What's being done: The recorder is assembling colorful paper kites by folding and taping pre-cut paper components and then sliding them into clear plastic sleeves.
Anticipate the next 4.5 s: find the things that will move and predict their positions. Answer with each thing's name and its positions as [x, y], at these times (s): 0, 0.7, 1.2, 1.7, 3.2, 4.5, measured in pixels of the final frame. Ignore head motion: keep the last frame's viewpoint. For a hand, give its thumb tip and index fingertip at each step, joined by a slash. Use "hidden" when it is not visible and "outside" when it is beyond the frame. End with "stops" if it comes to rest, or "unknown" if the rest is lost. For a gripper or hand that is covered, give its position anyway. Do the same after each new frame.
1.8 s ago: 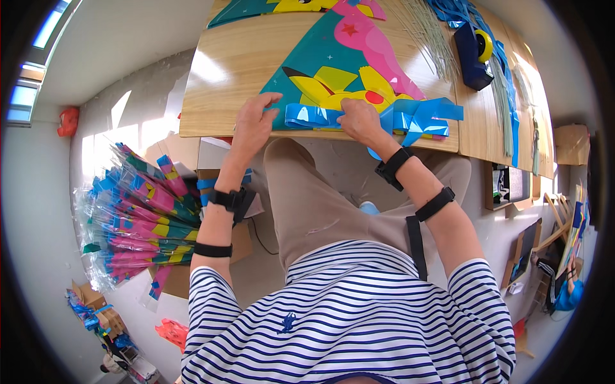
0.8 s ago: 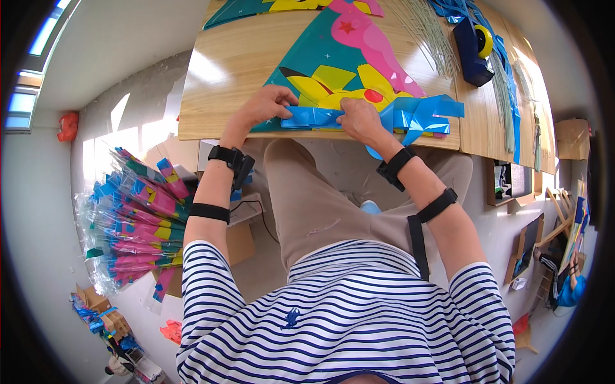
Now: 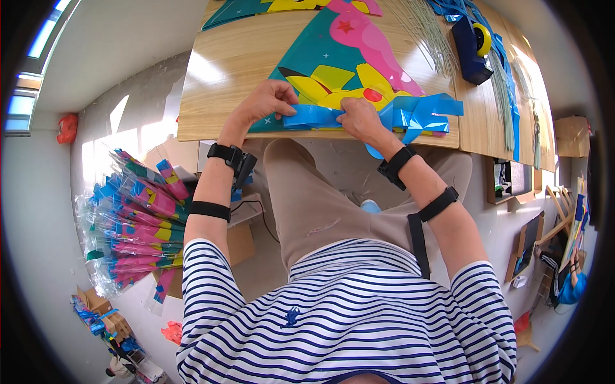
blue ribbon kite tail: [370, 115] [370, 117] [369, 116] [370, 117] [378, 114] [403, 120]
left hand: [293, 112]/[294, 104] [290, 119]/[290, 113] [290, 119]/[290, 108] [292, 117]/[289, 113] [312, 139]/[308, 117] [306, 142]/[304, 117]
right hand: [339, 118]/[346, 113] [341, 118]/[346, 113] [338, 119]/[346, 113] [340, 118]/[345, 112] [429, 122]/[426, 108] [479, 127]/[486, 129]

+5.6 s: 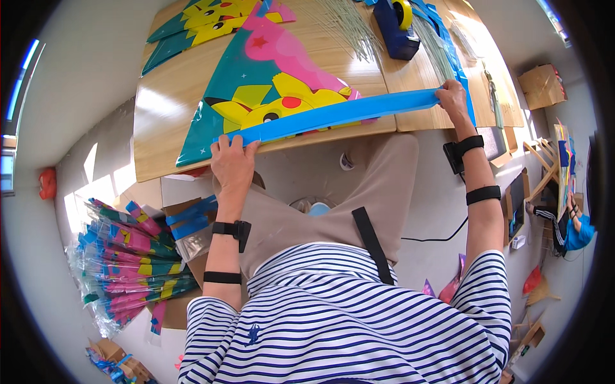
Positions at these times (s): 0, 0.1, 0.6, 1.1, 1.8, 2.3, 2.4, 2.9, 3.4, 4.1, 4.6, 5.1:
blue ribbon kite tail: [329, 114] [331, 112] [326, 117] [295, 125] stops
left hand: [254, 144]/[239, 140] [255, 142]/[239, 140] [260, 138]/[240, 136] [262, 137]/[244, 135] [249, 147]/[242, 141] [241, 149]/[241, 142] [241, 149]/[241, 142] [240, 149]/[240, 142] [240, 150]/[241, 142] [241, 136]/[234, 138] stops
right hand: [440, 92]/[440, 92] [440, 89]/[441, 88] [432, 77]/[433, 76] [288, 98]/[291, 95] [256, 128]/[262, 127] [254, 127]/[259, 128] [253, 133]/[257, 128] [257, 143]/[250, 128] [254, 142]/[248, 129] [251, 143]/[244, 134] [323, 129]/[312, 93] [337, 131]/[326, 94]

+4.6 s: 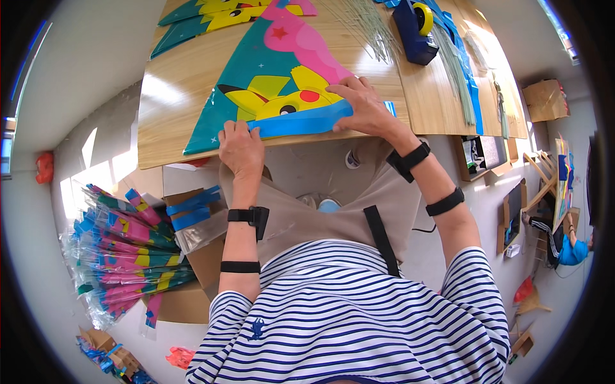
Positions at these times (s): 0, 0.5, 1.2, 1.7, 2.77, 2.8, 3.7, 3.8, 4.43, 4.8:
right hand: [340, 126]/[331, 89] [352, 129]/[343, 91] [353, 131]/[357, 105] [355, 127]/[361, 109] [350, 105]/[354, 104] [350, 105]/[354, 104] [353, 102]/[355, 100] [353, 101]/[354, 98] [353, 104]/[355, 98] [353, 94]/[353, 90]

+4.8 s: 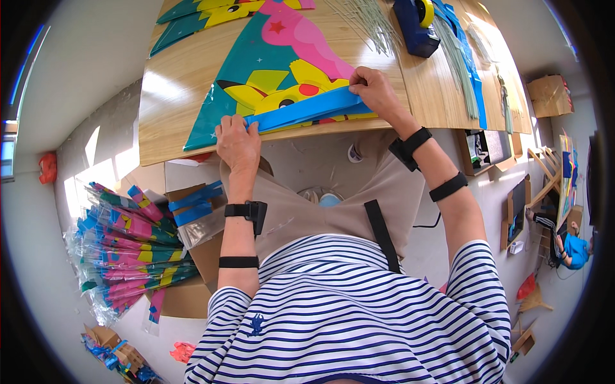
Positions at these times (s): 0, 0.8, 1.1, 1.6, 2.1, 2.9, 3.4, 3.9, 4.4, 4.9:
left hand: [254, 125]/[244, 125] [255, 123]/[244, 125] [256, 125]/[243, 123] [257, 129]/[258, 122] [255, 135]/[257, 128] [250, 123]/[252, 122] [254, 107]/[250, 105] [253, 105]/[251, 100] [301, 133]/[295, 103] [300, 133]/[294, 101]
right hand: [353, 87]/[354, 83] [353, 100]/[353, 97] [346, 106]/[341, 98] [340, 120]/[342, 108] [339, 124]/[342, 107] [352, 108]/[348, 106] [348, 98]/[348, 92] [347, 98]/[347, 92] [347, 99]/[347, 92] [362, 90]/[370, 87]

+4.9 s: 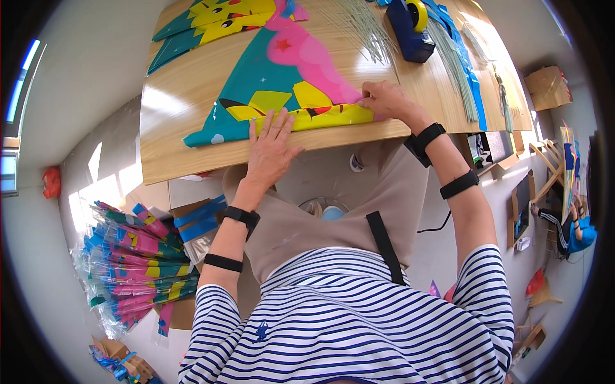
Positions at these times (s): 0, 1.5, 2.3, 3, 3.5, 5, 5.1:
thin pale kite rod: hidden hidden hidden hidden [454, 76] [466, 151] [468, 184]
left hand: [300, 148]/[292, 116] [247, 158]/[228, 132] [300, 165]/[288, 127] [295, 164]/[283, 127] [293, 166]/[282, 129] [297, 160]/[285, 127] [301, 159]/[289, 126]

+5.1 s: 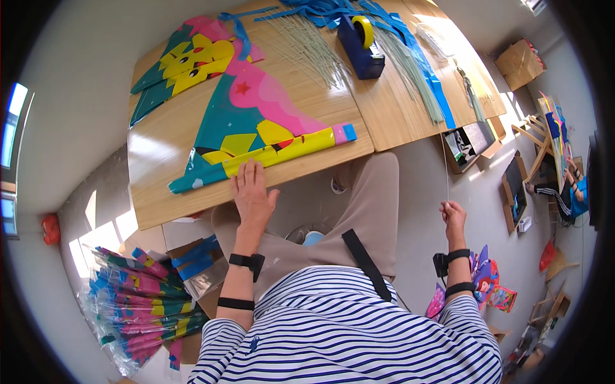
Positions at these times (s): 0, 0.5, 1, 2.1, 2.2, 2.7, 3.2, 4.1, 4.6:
thin pale kite rod: [447, 182] [288, 153] [258, 155] stops
right hand: [445, 203]/[442, 202] [335, 153]/[332, 148] [295, 146]/[291, 144] [302, 143]/[299, 143] [304, 141]/[301, 142] [309, 140]/[307, 139] stops

